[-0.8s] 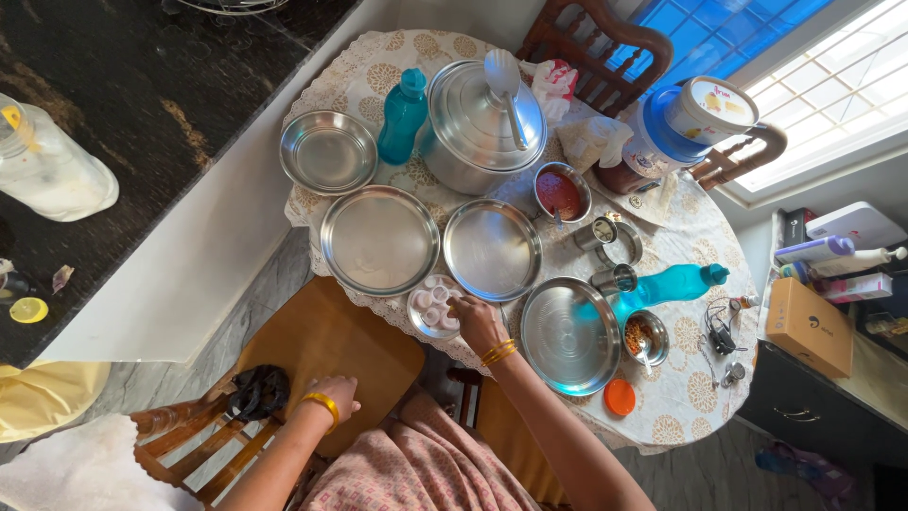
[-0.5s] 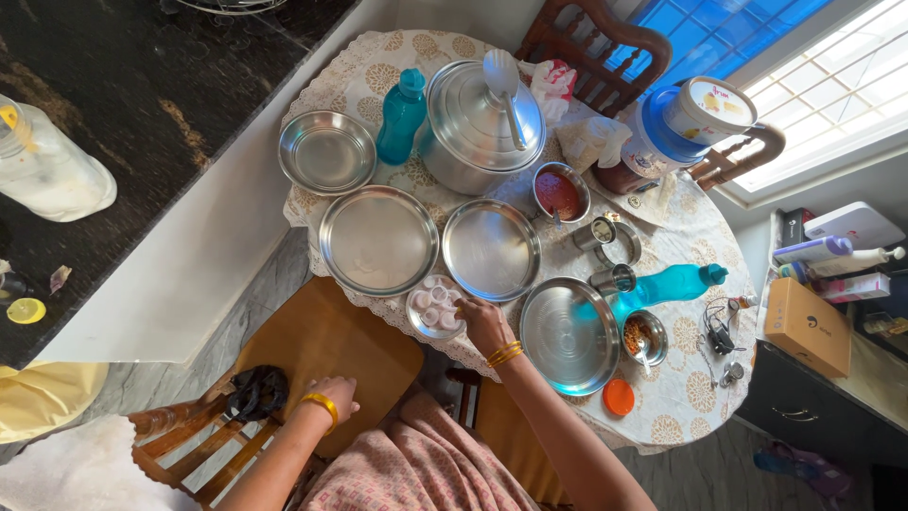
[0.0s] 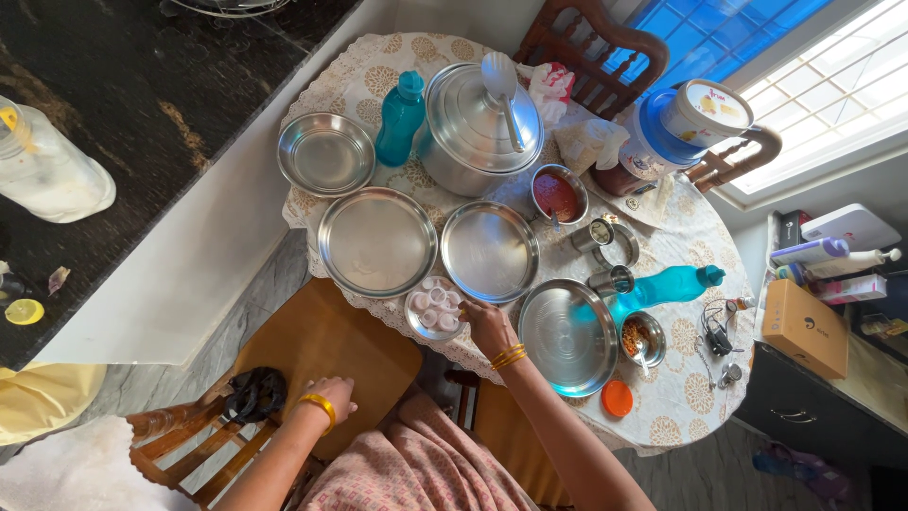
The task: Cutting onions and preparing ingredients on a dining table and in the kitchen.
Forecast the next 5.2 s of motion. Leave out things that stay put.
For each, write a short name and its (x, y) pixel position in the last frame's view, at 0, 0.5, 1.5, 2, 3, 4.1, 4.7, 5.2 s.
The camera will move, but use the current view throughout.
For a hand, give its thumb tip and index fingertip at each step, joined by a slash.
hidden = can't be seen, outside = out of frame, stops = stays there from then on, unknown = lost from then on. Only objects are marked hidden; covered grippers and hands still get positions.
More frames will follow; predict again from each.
yellow lemon half: (463, 312) (470, 306) (463, 295) (460, 290) (464, 307) hidden (463, 298) (464, 302)
right hand: (465, 312)/(459, 302) (471, 304)/(467, 296) (456, 298)/(449, 287) (459, 291)/(457, 283) (467, 307)/(459, 299) (455, 290)/(449, 282) (465, 297)/(461, 291) (455, 305)/(449, 298)

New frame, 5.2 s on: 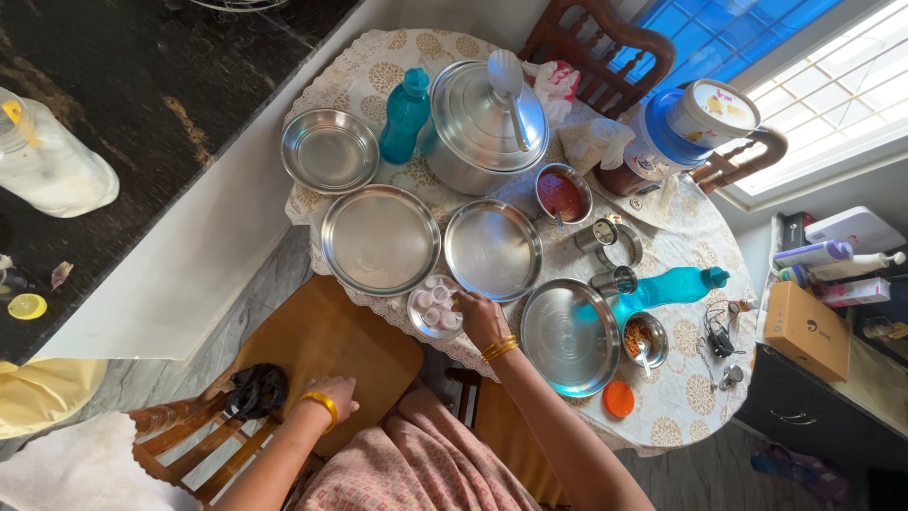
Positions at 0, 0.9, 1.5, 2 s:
right hand: (459, 303)/(453, 295) (471, 306)/(466, 298) (467, 291)/(465, 281) (468, 293)/(464, 273)

